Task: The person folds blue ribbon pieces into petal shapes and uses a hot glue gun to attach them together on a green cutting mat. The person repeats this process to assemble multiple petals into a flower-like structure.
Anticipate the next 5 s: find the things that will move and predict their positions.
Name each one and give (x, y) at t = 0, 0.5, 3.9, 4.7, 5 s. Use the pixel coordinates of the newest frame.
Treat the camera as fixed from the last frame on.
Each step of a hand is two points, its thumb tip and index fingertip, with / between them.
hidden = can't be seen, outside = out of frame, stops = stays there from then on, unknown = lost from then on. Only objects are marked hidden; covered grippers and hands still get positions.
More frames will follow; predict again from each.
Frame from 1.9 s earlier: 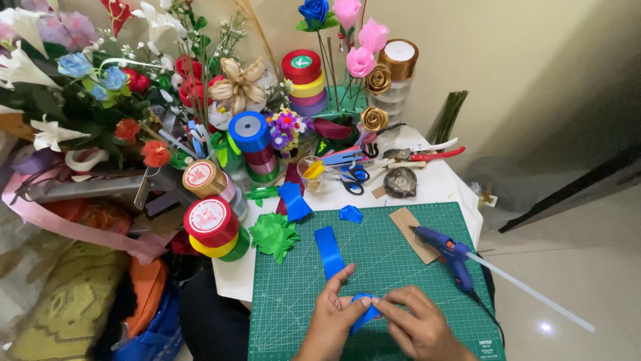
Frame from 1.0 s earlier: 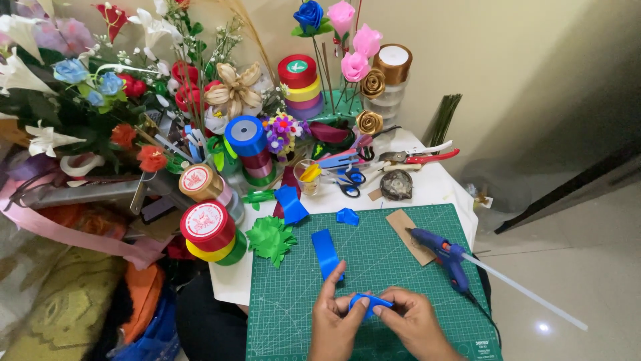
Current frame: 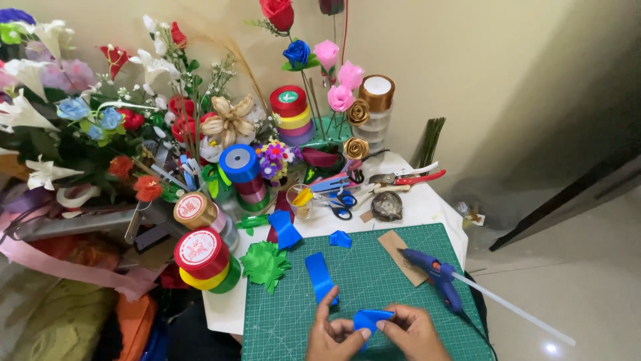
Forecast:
folded blue ribbon petal: (371, 322) (344, 304) (354, 315) (352, 314) (349, 319)
left hand: (367, 329)/(336, 288) (343, 315)/(325, 290) (344, 336)/(344, 340) (337, 326)/(332, 303) (333, 326)/(327, 293)
right hand: (377, 321)/(381, 326) (423, 304)/(419, 307) unknown

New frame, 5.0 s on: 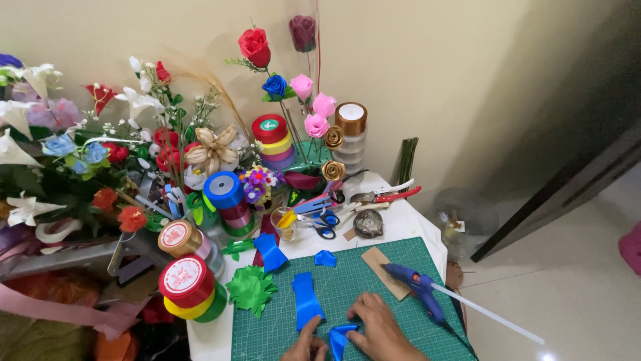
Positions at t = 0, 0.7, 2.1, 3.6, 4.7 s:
folded blue ribbon petal: (340, 338) (343, 340) (320, 304) (328, 309) (328, 308)
blue hot glue gun: (416, 284) (416, 284) (424, 301) (391, 346) (390, 345)
left hand: (325, 346)/(318, 312) (342, 352)/(327, 323) (320, 314)/(319, 307) (328, 322)/(319, 307) (329, 323)/(319, 307)
right hand: (348, 334)/(350, 318) (348, 333)/(350, 323) (420, 312)/(414, 310) (381, 352)/(387, 350) (382, 350)/(389, 351)

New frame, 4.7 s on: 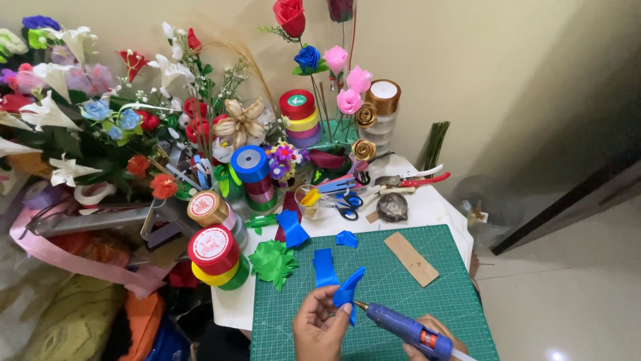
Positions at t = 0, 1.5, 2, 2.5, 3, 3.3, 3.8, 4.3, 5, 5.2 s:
folded blue ribbon petal: (348, 291) (351, 297) (352, 295) (351, 295) (342, 292) (339, 287) (356, 295) stops
blue hot glue gun: (410, 332) (417, 327) (416, 323) (415, 319) (433, 270) stops
left hand: (348, 305)/(339, 289) (352, 309)/(348, 292) (353, 308)/(349, 291) (351, 306)/(346, 290) (344, 303)/(339, 292) (342, 300)/(335, 290) (357, 309)/(351, 302) (360, 308)/(354, 307) (360, 309)/(354, 293) (364, 311)/(354, 289)
right hand: (399, 335)/(407, 337) (404, 331)/(412, 330) (405, 329)/(414, 332) (407, 329)/(416, 329) (427, 276)/(433, 267) (442, 309)/(463, 304) (371, 332)/(366, 318) (371, 315)/(368, 313) (367, 308)/(370, 316) (367, 306)/(374, 313)

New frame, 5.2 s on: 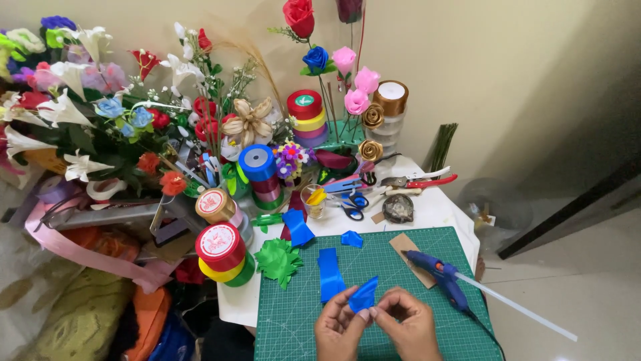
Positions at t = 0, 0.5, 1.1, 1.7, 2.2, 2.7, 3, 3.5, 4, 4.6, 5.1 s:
folded blue ribbon petal: (364, 296) (366, 301) (372, 300) (367, 301) (373, 318) (372, 328) (368, 329) (367, 328) (361, 324) (361, 317) (356, 315)
left hand: (369, 310)/(359, 288) (366, 312)/(338, 277) (370, 312)/(339, 272) (368, 313)/(342, 274) (369, 311)/(348, 277) (369, 312)/(352, 280) (365, 309)/(347, 278) (364, 309)/(344, 278) (360, 303)/(341, 280) (363, 302)/(332, 271) (362, 308)/(332, 271)
right hand: (372, 305)/(379, 312) (372, 313)/(374, 314) (376, 308)/(382, 312) (382, 297)/(382, 272) (380, 305)/(380, 284) (380, 310)/(379, 287) (381, 314)/(374, 294) (379, 319)/(371, 305) (392, 322)/(374, 306) (367, 309)/(372, 318) (369, 313)/(368, 312)

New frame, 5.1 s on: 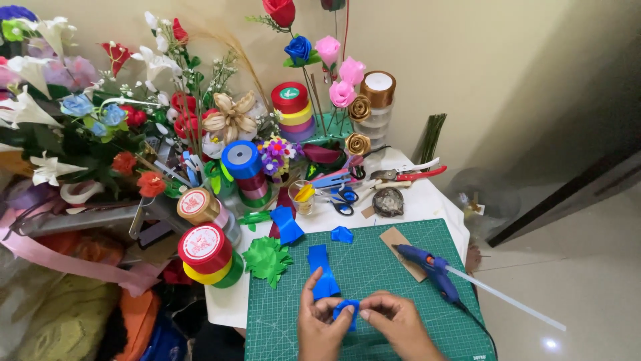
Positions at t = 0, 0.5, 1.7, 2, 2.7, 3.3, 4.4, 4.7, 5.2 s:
folded blue ribbon petal: (348, 313) (358, 305) (356, 299) (353, 295) (336, 238) (338, 236) stops
blue ribbon strip: (322, 269) (322, 269) (322, 269) (322, 269) (322, 269) (322, 269) (319, 274) (316, 275) (321, 294)
left hand: (353, 306)/(322, 269) (357, 310)/(334, 273) (354, 310)/(319, 271) (349, 307)/(312, 268) (309, 297)/(284, 277) (313, 256)/(308, 231) (313, 289)/(305, 270) (311, 288)/(304, 270) (323, 289)/(311, 265)
right hand: (361, 310)/(359, 309) (371, 304)/(374, 311) (369, 308)/(368, 309) (366, 297)/(366, 300) (332, 247)/(336, 231) (340, 243)/(351, 220) (324, 253)/(323, 243) (327, 250)/(327, 239) (340, 261)/(339, 249)

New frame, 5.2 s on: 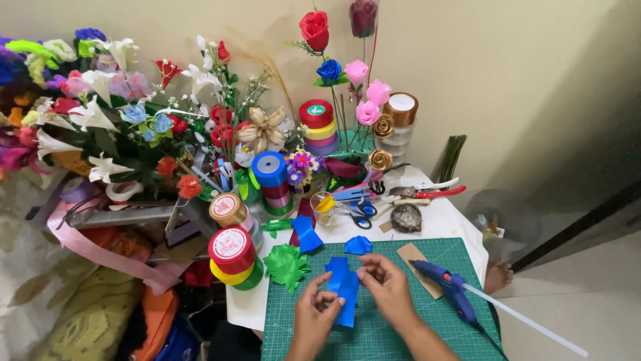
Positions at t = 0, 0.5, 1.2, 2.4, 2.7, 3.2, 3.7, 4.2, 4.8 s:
blue hot glue gun: (449, 283) (449, 283) (449, 283) (432, 340) (425, 335) (425, 333) (427, 336) stops
blue ribbon strip: (345, 297) (326, 287) (369, 331) (357, 323) (361, 327) stops
left hand: (342, 298)/(330, 273) (321, 291)/(301, 273) (371, 328)/(370, 322) (362, 326)/(354, 301) (367, 331)/(359, 305) (368, 330)/(362, 306) (368, 330)/(364, 307) (369, 333)/(364, 309) (369, 336)/(363, 309)
right hand: (360, 271)/(359, 259) (349, 319)/(341, 307) (380, 335)/(392, 345) (427, 352)/(426, 333) (417, 344)/(417, 337) (414, 340)/(418, 337) (414, 342)/(419, 340) (416, 352)/(428, 351) (424, 350)/(419, 340)

